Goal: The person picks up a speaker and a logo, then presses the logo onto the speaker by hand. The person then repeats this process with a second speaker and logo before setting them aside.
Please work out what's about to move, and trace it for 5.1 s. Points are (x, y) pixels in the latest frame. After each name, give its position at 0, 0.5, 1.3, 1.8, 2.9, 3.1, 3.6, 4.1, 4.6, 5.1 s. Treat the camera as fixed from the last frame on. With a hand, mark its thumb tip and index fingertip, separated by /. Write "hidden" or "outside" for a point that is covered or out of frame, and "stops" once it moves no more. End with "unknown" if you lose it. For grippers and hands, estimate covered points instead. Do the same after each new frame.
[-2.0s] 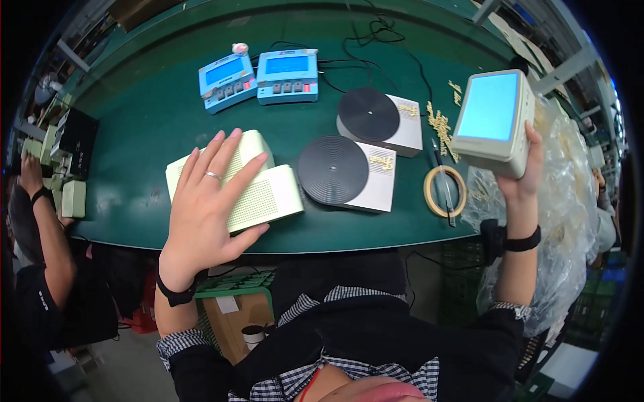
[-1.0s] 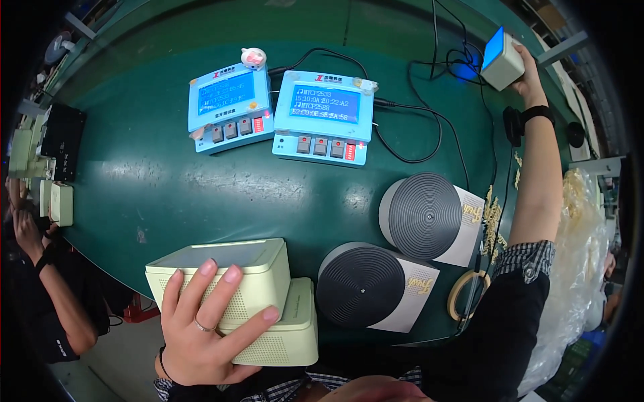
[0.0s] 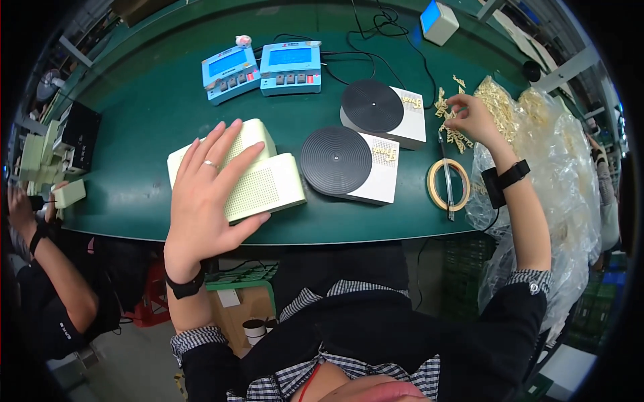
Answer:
gold script logo: hidden (459, 92) (235, 204) (246, 154) (245, 156) (252, 155) (253, 151) (249, 149) (234, 140) (209, 161)
gold script logo: hidden hidden (306, 206) (262, 132) hidden hidden hidden hidden hidden (261, 130)
left hand: (257, 210)/(260, 147) (262, 215)/(255, 144) (216, 215)/(199, 206) (218, 161)/(210, 149) (214, 160)/(211, 138) (214, 158)/(214, 142) (222, 158)/(218, 145) (226, 157)/(221, 146) (225, 146)/(217, 136) (174, 164)/(164, 134)
right hand: (449, 124)/(449, 108) (463, 101)/(458, 91) (300, 208)/(280, 192) (234, 158)/(223, 139) (244, 156)/(220, 149) (241, 146)/(233, 128) (231, 150)/(244, 145) (233, 151)/(246, 144) (228, 141)/(242, 136) (240, 147)/(216, 92)

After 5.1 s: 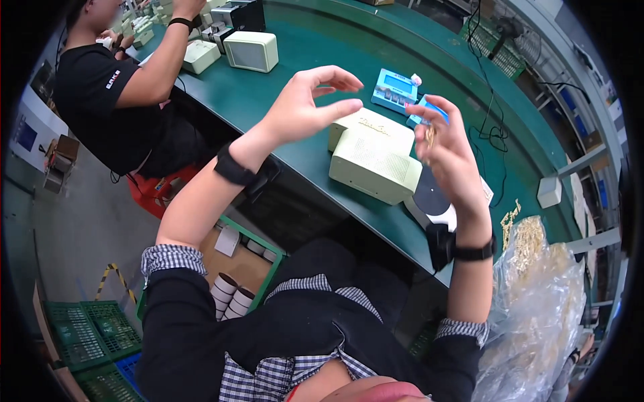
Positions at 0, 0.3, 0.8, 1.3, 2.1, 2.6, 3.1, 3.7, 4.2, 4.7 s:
gold script logo: (430, 138) (402, 166) (398, 161) (396, 170) (384, 165) (385, 165) (379, 162) (378, 162) (383, 162) (395, 157)
left hand: (363, 106)/(364, 85) (391, 171)/(400, 159) (401, 149)/(406, 142) (358, 149)/(362, 134) (353, 156)/(357, 137) (372, 160)/(380, 135) (368, 156)/(378, 114) (364, 156)/(375, 116) (365, 147)/(378, 117) (366, 150)/(377, 120)
right hand: (417, 135)/(418, 98) (391, 179)/(414, 125) (396, 169)/(411, 126) (385, 175)/(392, 157) (380, 175)/(384, 162) (381, 173)/(384, 160) (382, 169)/(387, 159) (384, 168)/(387, 158) (384, 169)/(388, 157) (389, 167)/(395, 156)

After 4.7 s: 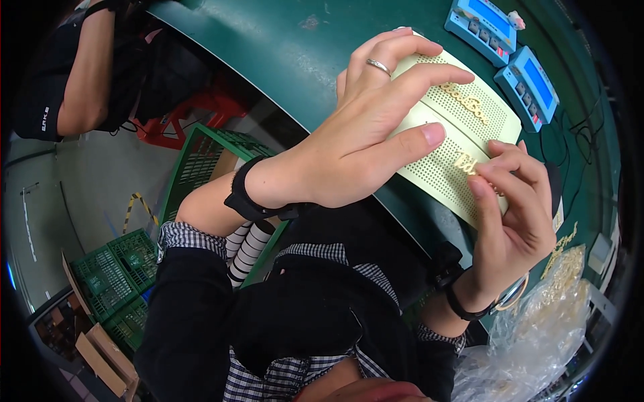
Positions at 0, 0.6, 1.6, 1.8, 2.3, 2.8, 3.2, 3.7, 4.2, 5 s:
pale green speaker: (460, 98) (460, 98) (462, 93) (469, 97) (471, 101) (468, 99) (459, 149) (427, 164) (351, 101) (266, 72)
pale green speaker: (448, 164) (448, 164) (454, 166) (454, 167) (457, 168) (454, 170) (435, 207) (389, 202) (383, 183) (382, 161)
gold script logo: (476, 171) (455, 171) (456, 173) (451, 165) (447, 162) (460, 158) (430, 192) hidden hidden hidden
left hand: (430, 140)/(459, 81) (433, 155)/(462, 92) (443, 155)/(459, 93) (446, 154)/(464, 92) (451, 155)/(461, 87) (454, 156)/(466, 67) (415, 193)/(508, 151) (362, 180)/(466, 125) (324, 102)/(360, 117) (279, 89)/(255, 45)
right hand: (460, 178)/(478, 166) (450, 181)/(461, 167) (472, 165)/(506, 130) (460, 166)/(503, 133) (467, 166)/(507, 135) (468, 144)/(508, 114) (480, 193)/(517, 140) (396, 195)/(494, 110) (385, 199)/(429, 104) (374, 197)/(406, 96)

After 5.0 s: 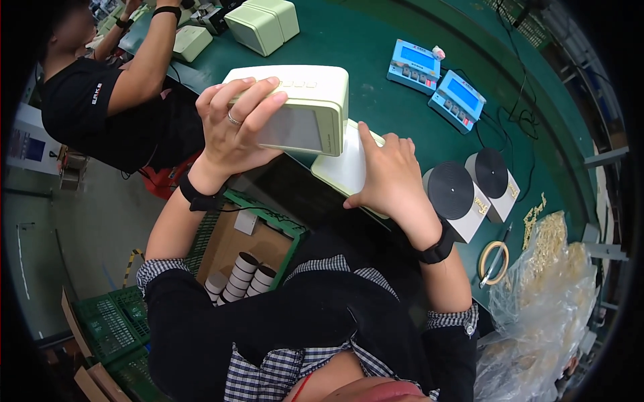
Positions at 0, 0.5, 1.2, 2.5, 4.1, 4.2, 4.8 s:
pale green speaker: (289, 108) (310, 112) (323, 102) (330, 94) stops
pale green speaker: (352, 166) (398, 132) (402, 133) (463, 174) stops
gray turntable-style speaker: (456, 198) (456, 198) (456, 198) (493, 224) (468, 236) (467, 235) (477, 252)
left hand: (288, 125)/(285, 95) (295, 129)/(312, 76) (307, 125)/(332, 71) (446, 264)/(475, 195) (347, 137)/(345, 100) (342, 138)/(341, 102) (350, 139)/(337, 100)
right hand: (354, 203)/(364, 128) (391, 169)/(405, 99) (393, 163)/(406, 99) (467, 251)/(528, 219) (491, 271)/(481, 226) (489, 266)/(476, 220) (502, 283)/(501, 242)

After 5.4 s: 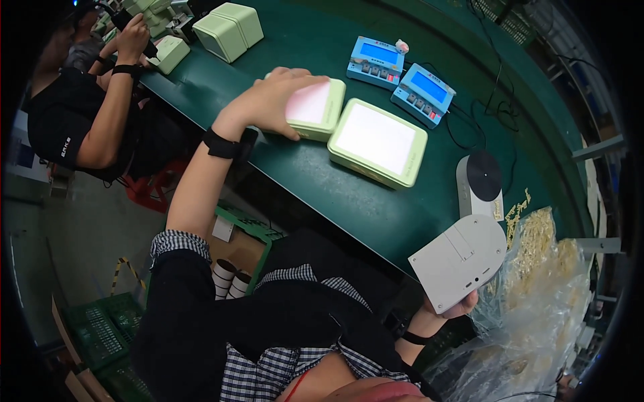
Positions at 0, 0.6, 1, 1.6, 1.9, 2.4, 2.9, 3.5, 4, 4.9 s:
pale green speaker: (304, 106) (362, 116) stops
gray turntable-style speaker: (459, 261) (480, 275) (478, 277) (486, 303) (505, 303) (589, 215) (540, 105) (533, 140) stops
pale green speaker: (240, 23) (240, 23) (253, 31) (286, 85) (351, 196) (379, 167) (356, 179) (357, 177) (378, 160) (377, 160)
pale green speaker: (218, 37) (218, 37) (231, 48) (238, 116) (334, 243) (364, 212) (340, 229) (342, 225) (363, 205) (365, 201)
left hand: (293, 134)/(324, 77) (269, 5)/outside (254, 23)/(230, 10) (228, 150)/(273, 54) (305, 245)/(390, 209) (341, 215)/(415, 186) (340, 229)/(405, 196) (344, 225)/(403, 196) (347, 213)/(415, 179) (344, 210)/(412, 175)
right hand: (476, 299)/(478, 252) (487, 315)/(490, 265) (482, 331)/(487, 281) (479, 347)/(490, 303) (495, 343)/(509, 303) (591, 232)/(595, 215) (546, 115)/(542, 117) (551, 134)/(545, 140) (517, 198)/(524, 206) (501, 218)/(506, 206)

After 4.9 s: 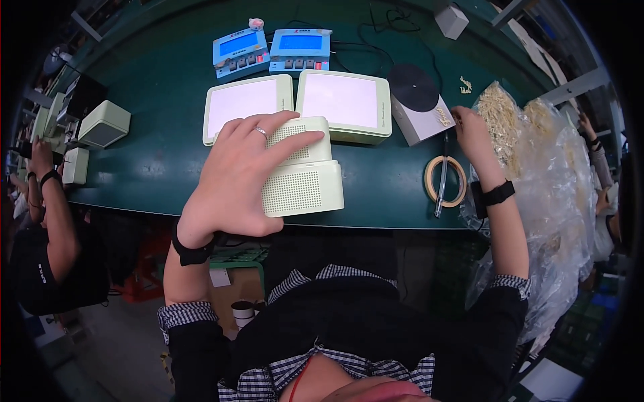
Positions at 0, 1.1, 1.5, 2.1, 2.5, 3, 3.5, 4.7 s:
pale green speaker: (280, 143) (281, 150) (281, 150) (281, 150) (274, 151) (287, 147) (295, 148) (276, 135)
pale green speaker: (292, 189) (272, 193) stops
gold script logo: hidden (382, 153) (303, 197) (280, 145) (271, 149) (277, 151) (291, 147) (278, 136)
left hand: (275, 209)/(317, 136) (279, 223)/(274, 136) (284, 226)/(276, 205) (232, 148)/(226, 127) (252, 148)/(249, 122) (263, 150)/(256, 124) (277, 151)/(267, 125) (271, 135)/(267, 127)
right hand: (455, 120)/(454, 106) (385, 166)/(390, 120) (304, 208)/(300, 182) (296, 150)/(281, 134) (293, 154)/(279, 141) (288, 146)/(288, 119) (290, 140)/(286, 123) (276, 132)/(274, 119)

